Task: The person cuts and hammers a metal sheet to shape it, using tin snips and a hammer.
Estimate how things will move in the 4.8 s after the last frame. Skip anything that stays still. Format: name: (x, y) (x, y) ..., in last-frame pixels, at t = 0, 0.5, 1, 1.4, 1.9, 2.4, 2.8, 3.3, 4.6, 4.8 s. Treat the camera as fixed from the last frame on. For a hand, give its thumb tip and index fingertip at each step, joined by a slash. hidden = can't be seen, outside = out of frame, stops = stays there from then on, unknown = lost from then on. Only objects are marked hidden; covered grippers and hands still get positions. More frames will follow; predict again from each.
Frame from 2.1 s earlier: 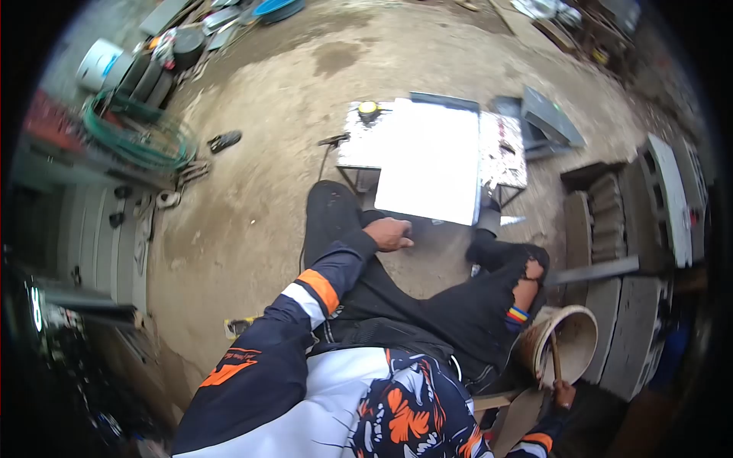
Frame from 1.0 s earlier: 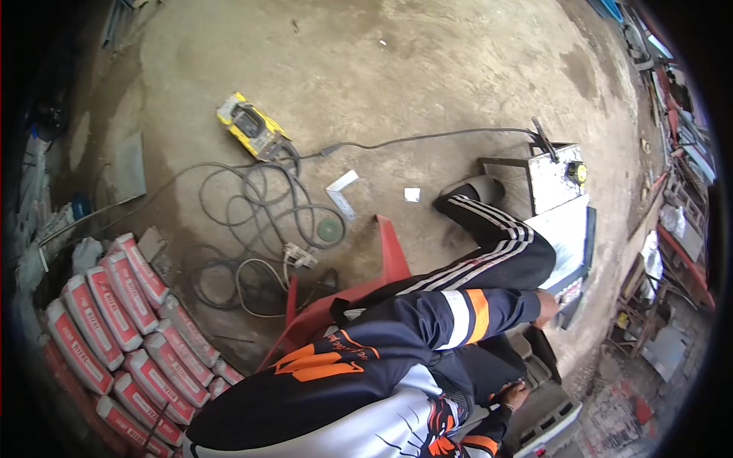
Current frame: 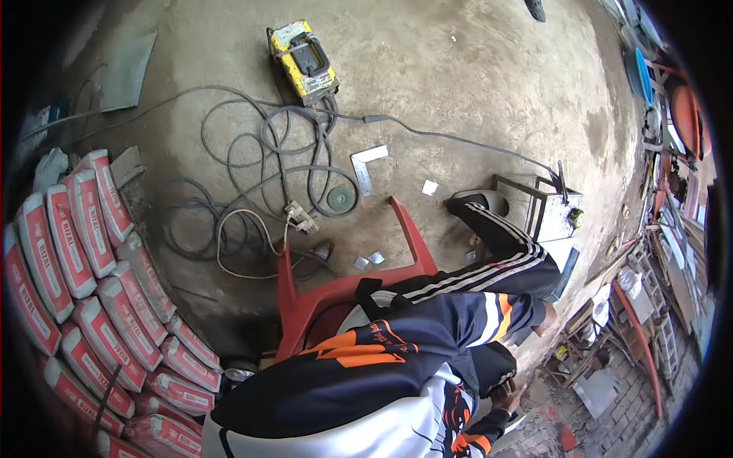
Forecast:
galvanized metal sheet with folded edges: (559, 263) (559, 263) (559, 263) (559, 263) (559, 263) (559, 263) (559, 263) (559, 263) (554, 280) (554, 279)
ball-peen hammer with yellow-orange handle: hidden hidden hidden (386, 318) (386, 318) (395, 309) (390, 293) (436, 372) (501, 348) (503, 346)
left hand: (538, 338)/(539, 325) (535, 318)/(533, 309) (494, 308)/(498, 301) (486, 294)/(490, 285) (489, 285)/(492, 276) (487, 318)/(489, 310) (496, 327)/(497, 317) (493, 311)/(502, 303) (517, 292)/(538, 277) (518, 292)/(538, 277)
right hand: (523, 383)/(510, 377) (417, 382)/(411, 379) (319, 350)/(314, 347) (309, 352)/(296, 348) (315, 331)/(311, 326) (393, 311)/(386, 312) (385, 287)/(381, 288) (437, 366)/(434, 367) (508, 344)/(502, 343) (509, 344)/(507, 339)

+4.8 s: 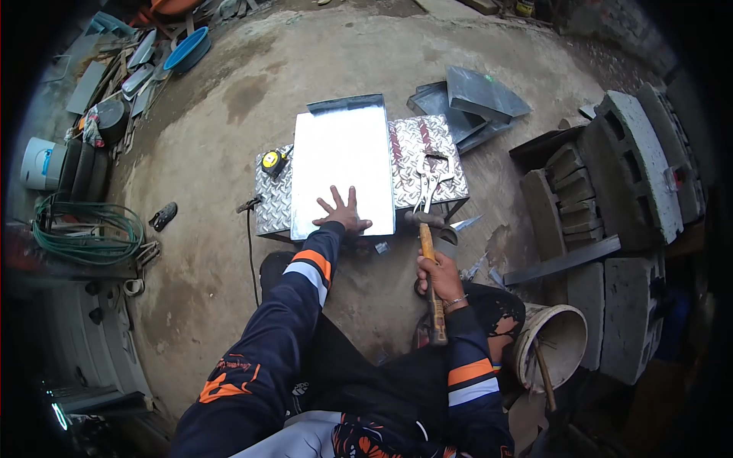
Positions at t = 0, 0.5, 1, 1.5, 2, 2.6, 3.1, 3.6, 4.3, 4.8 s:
ball-peen hammer with yellow-orange handle: (429, 261) (445, 254) (428, 249) (433, 248) (438, 239) (424, 243) (417, 256) (438, 242) (461, 261) (437, 260)
right hand: (422, 254)/(420, 253) (447, 242)/(432, 243) (428, 239)/(416, 244) (431, 244)/(424, 246) (424, 238)/(425, 245) (429, 242)/(414, 244) (424, 248)/(419, 252) (434, 240)/(427, 246) (457, 254)/(454, 260) (429, 262)/(428, 265)

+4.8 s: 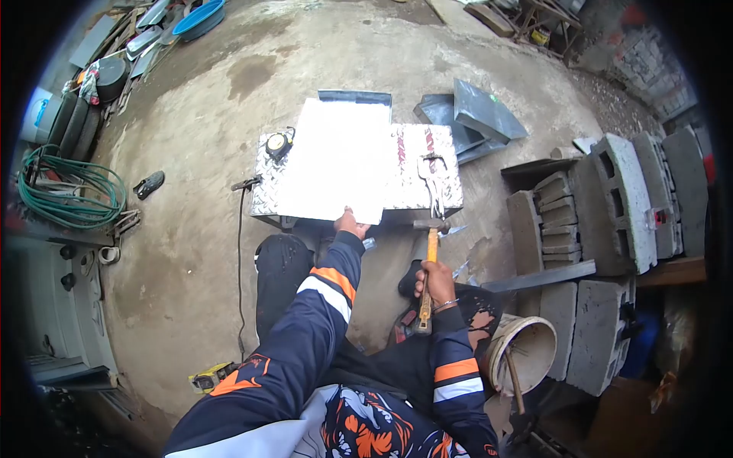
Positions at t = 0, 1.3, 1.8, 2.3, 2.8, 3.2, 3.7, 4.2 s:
galvanized metal sheet with folded edges: (338, 157) (330, 171) (338, 150) (317, 147) (291, 153) (292, 156) (292, 156) (320, 161)
ball-peen hammer with yellow-orange handle: (432, 261) (299, 230) (293, 224) (276, 202) (280, 201) (267, 202) (236, 186) (263, 187)
left hand: (343, 202)/(353, 205) (302, 217)/(302, 217) (293, 216)/(296, 209) (269, 212)/(277, 207) (271, 196)/(266, 203) (276, 199)/(271, 202) (275, 198)/(267, 199) (292, 211)/(284, 205)
right hand: (425, 262)/(423, 265) (319, 271)/(307, 224) (312, 257)/(293, 212) (294, 232)/(276, 186) (299, 233)/(279, 187) (289, 238)/(265, 188) (260, 226)/(230, 171) (282, 240)/(258, 181)

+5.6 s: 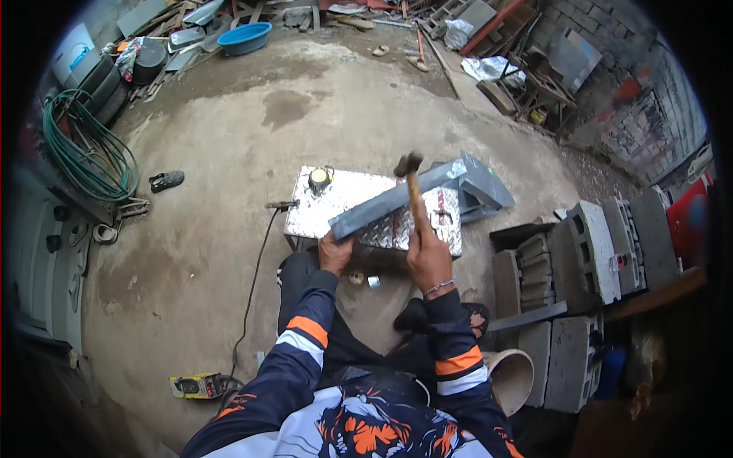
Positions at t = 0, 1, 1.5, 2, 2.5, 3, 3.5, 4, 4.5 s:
galvanized metal sheet with folded edges: (395, 203) (395, 200) (397, 204) (400, 204) (402, 208) (403, 218) (402, 232) (387, 235) (374, 223)
ball-peen hammer with yellow-orange handle: (417, 208) (450, 188) (469, 193) (465, 209) (486, 211) (470, 261) (449, 293) (423, 285) (427, 282)
left hand: (357, 228)/(347, 222) (350, 228)/(341, 221) (354, 231)/(345, 225) (352, 229)/(343, 223) (353, 231)/(345, 224) (353, 252)/(348, 246) (369, 292)/(384, 271) (370, 300)/(383, 282) (387, 285)/(397, 265)
right hand: (413, 234)/(423, 197) (437, 211)/(457, 176) (455, 216)/(478, 184) (463, 218)/(479, 188) (474, 226)/(491, 196) (464, 266)/(481, 246) (443, 292)/(452, 276) (418, 285)/(426, 267) (423, 284)/(432, 266)

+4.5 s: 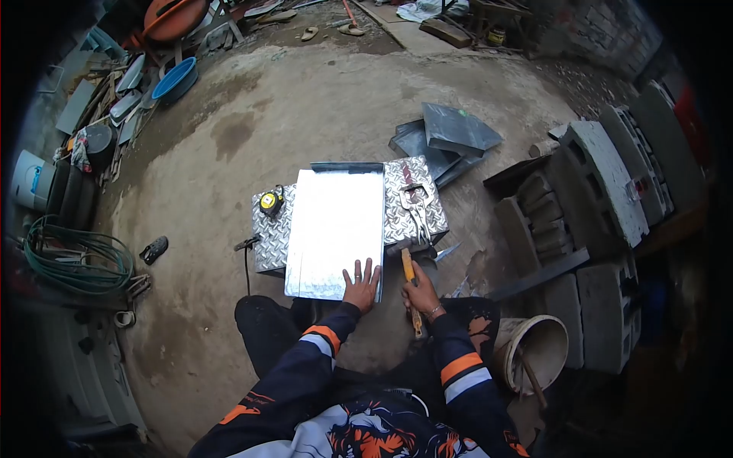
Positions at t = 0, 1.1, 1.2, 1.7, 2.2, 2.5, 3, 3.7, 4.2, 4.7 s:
ball-peen hammer with yellow-orange handle: (410, 281) (424, 239) (431, 238) (419, 230) (405, 221) (390, 227) (406, 229) (417, 203) (402, 220) (395, 229)
left hand: (372, 291)/(375, 267) (373, 256)/(367, 211) (374, 256)/(367, 211) unknown
right hand: (404, 286)/(412, 259) (417, 238)/(427, 223) (419, 236)/(433, 223) (413, 229)/(425, 217) (401, 220)/(406, 204) (395, 221)/(404, 206) (399, 229)/(405, 212) (406, 201)/(416, 188) (397, 219)/(408, 204) (389, 230)/(394, 213)

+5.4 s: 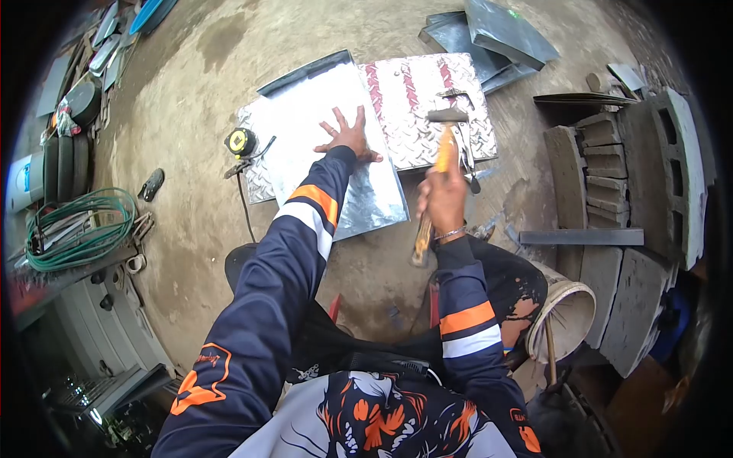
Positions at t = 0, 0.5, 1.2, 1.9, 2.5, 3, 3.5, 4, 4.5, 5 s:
ball-peen hammer with yellow-orange handle: (439, 172) (487, 225) (446, 205) (482, 218) (443, 214) (451, 225) (462, 232) (498, 187) (452, 194) (505, 198)
right hand: (431, 175)/(445, 148) (482, 227)/(497, 196) (449, 201)/(464, 175) (479, 221)/(496, 190) (448, 215)/(468, 189) (446, 226)/(463, 195) (463, 234)/(479, 207) (493, 183)/(506, 161) (447, 194)/(451, 162) (498, 196)/(506, 168)

